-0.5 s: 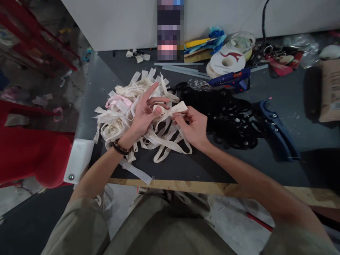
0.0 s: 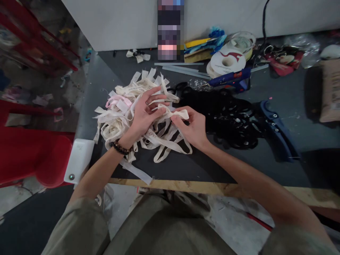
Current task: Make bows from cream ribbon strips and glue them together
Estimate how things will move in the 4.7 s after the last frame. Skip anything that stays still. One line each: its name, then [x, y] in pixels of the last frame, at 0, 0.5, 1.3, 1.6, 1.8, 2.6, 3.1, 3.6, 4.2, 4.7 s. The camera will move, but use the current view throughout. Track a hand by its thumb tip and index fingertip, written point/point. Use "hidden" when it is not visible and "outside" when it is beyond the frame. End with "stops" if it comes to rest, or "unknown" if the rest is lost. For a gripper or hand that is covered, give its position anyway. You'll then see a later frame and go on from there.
blue hot glue gun: [233, 79] [233, 79] [233, 79] [233, 79] [233, 79] [233, 79] [233, 79] [233, 79] [233, 79] [237, 59]
left hand: [166, 111]/[161, 87] [162, 107]/[163, 90] [165, 114]/[164, 92] [173, 116]/[168, 94] [175, 117]/[170, 95] [173, 116]/[168, 93] [171, 116]/[163, 86] [168, 113]/[161, 87] [174, 117]/[163, 114] [175, 119]/[166, 116]
right hand: [168, 114]/[170, 117] [170, 113]/[173, 117] [175, 106]/[174, 112] [173, 109]/[173, 114] [177, 105]/[177, 115] [168, 111]/[171, 118] [170, 110]/[173, 118] [179, 107]/[176, 109] [228, 93]/[231, 82] [227, 72]/[233, 67]

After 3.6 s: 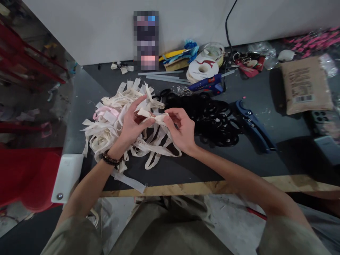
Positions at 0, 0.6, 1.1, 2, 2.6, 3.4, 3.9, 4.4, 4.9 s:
cream ribbon bow: [155, 118] [154, 122] [157, 124] stops
blue hot glue gun: [208, 84] [208, 84] [208, 68] [221, 50] [196, 71] [200, 67] [209, 69] [184, 69] [172, 90]
left hand: [155, 120]/[146, 96] [160, 123]/[151, 121] [161, 125]/[153, 123] [156, 120]/[156, 127] [161, 123]/[156, 125] [162, 124]/[156, 125] [158, 121]/[155, 124] [154, 119]/[154, 125] [150, 118]/[153, 126]
right hand: [162, 114]/[162, 115] [209, 96]/[210, 87] [204, 78]/[209, 73] [224, 67]/[230, 44] [198, 81]/[201, 72] [203, 78]/[204, 72] [218, 68]/[212, 72] [186, 85]/[188, 70] [183, 94]/[176, 91]

